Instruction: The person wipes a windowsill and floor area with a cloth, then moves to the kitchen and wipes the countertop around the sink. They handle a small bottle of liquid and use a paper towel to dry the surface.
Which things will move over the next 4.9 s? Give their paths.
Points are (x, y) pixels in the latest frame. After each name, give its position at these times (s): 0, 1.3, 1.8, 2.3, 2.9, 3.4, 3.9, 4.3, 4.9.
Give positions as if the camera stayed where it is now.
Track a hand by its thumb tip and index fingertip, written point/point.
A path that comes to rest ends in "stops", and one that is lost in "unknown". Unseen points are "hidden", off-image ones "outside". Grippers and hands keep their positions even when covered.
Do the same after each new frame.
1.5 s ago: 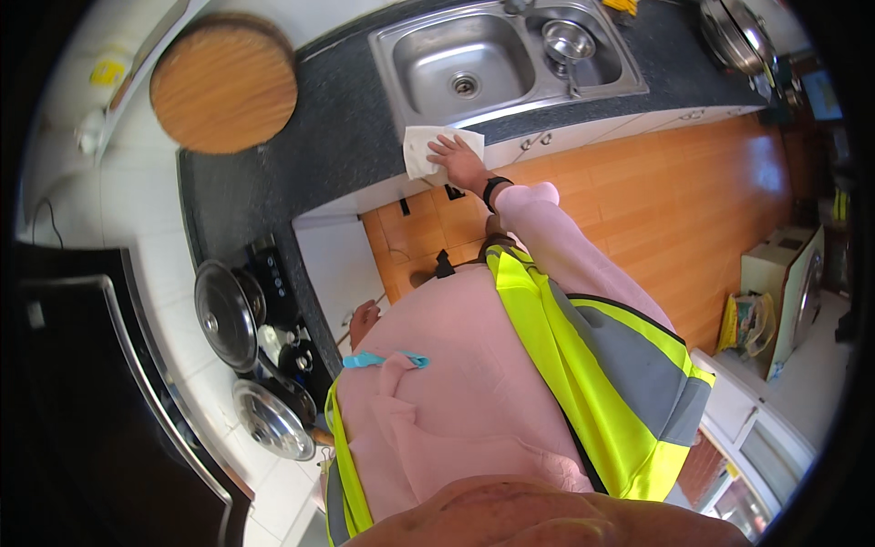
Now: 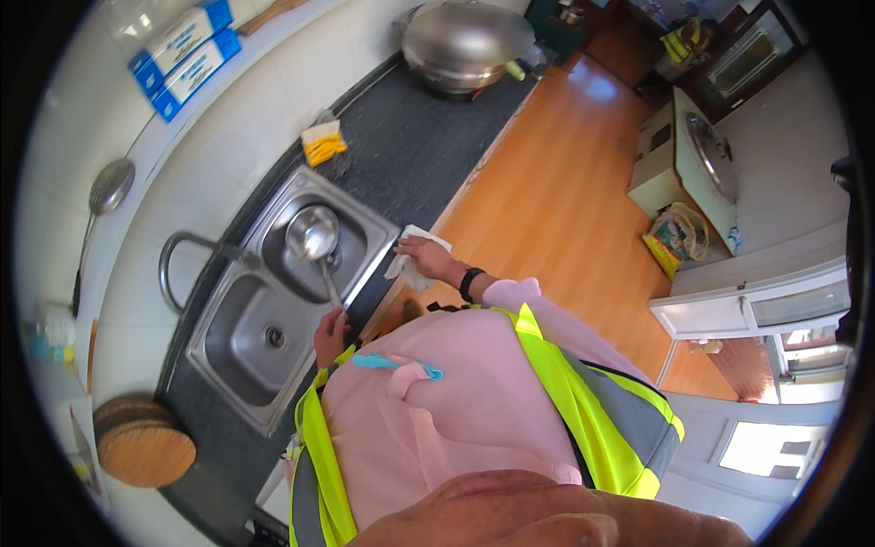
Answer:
white paper towel: (417, 257) (426, 184) (427, 167) (424, 167) (420, 201) (413, 208) (415, 198) (407, 164) (374, 132)
left hand: (340, 318)/(340, 310) (418, 209)/(421, 188) (422, 192)/(419, 169) (427, 198)/(417, 165) (423, 230)/(414, 197) (412, 238)/(406, 209) (417, 224)/(407, 195) (411, 196)/(392, 166) (388, 154)/(359, 137)
right hand: (416, 258)/(396, 251) (446, 200)/(428, 188) (455, 180)/(428, 168) (445, 178)/(426, 168) (448, 209)/(423, 203) (442, 212)/(417, 212) (446, 200)/(420, 194) (459, 184)/(442, 166) (481, 181)/(473, 170)

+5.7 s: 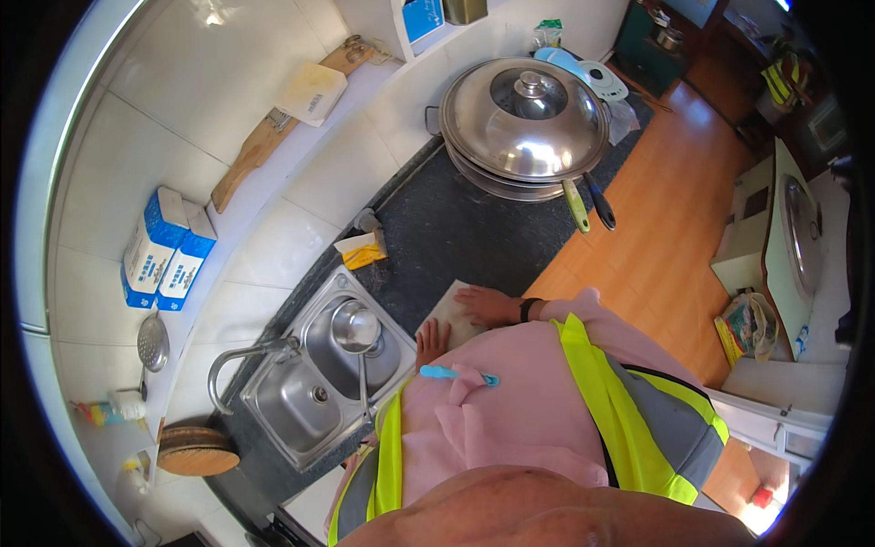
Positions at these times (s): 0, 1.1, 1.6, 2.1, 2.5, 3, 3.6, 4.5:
white paper towel: (453, 316) (463, 302) (454, 262) (484, 307) (485, 308) (488, 305) (493, 302) (461, 282)
left hand: (449, 345)/(444, 323) (452, 333)/(453, 312) (460, 309)/(441, 275) (463, 339)/(468, 318) (462, 339)/(466, 322) (464, 324)/(461, 317) (485, 281)/(487, 280) (469, 310)/(454, 281)
right hand: (472, 322)/(462, 315) (490, 311)/(482, 299) (515, 312)/(507, 300) (504, 332)/(488, 318) (505, 326)/(493, 311) (523, 316)/(517, 298) (527, 299)/(535, 271) (535, 311)/(535, 284)

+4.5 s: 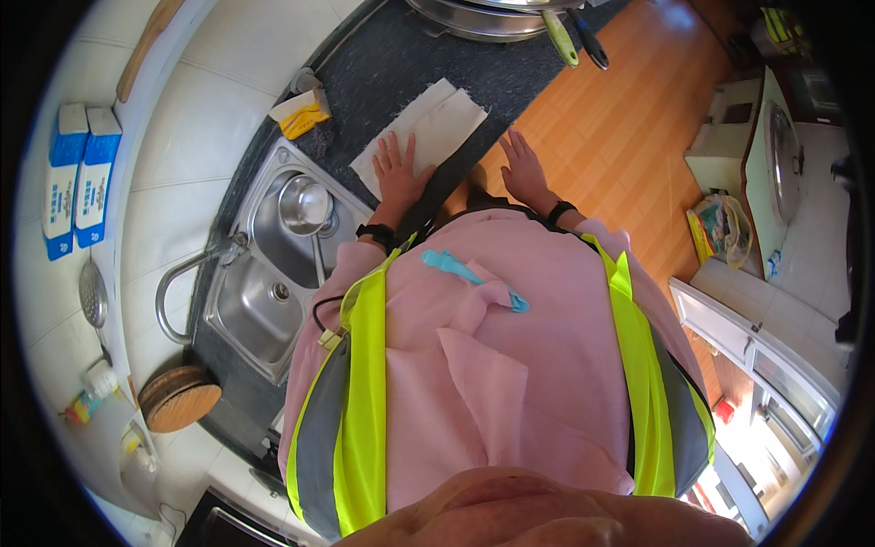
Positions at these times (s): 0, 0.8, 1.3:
white paper towel: (418, 138) (442, 111) (404, 137)
left hand: (430, 169)/(411, 137) (501, 137)/(492, 97) (466, 147)/(447, 110)
right hand: (505, 169)/(504, 139) (551, 179)/(553, 156) (533, 138)/(529, 115)

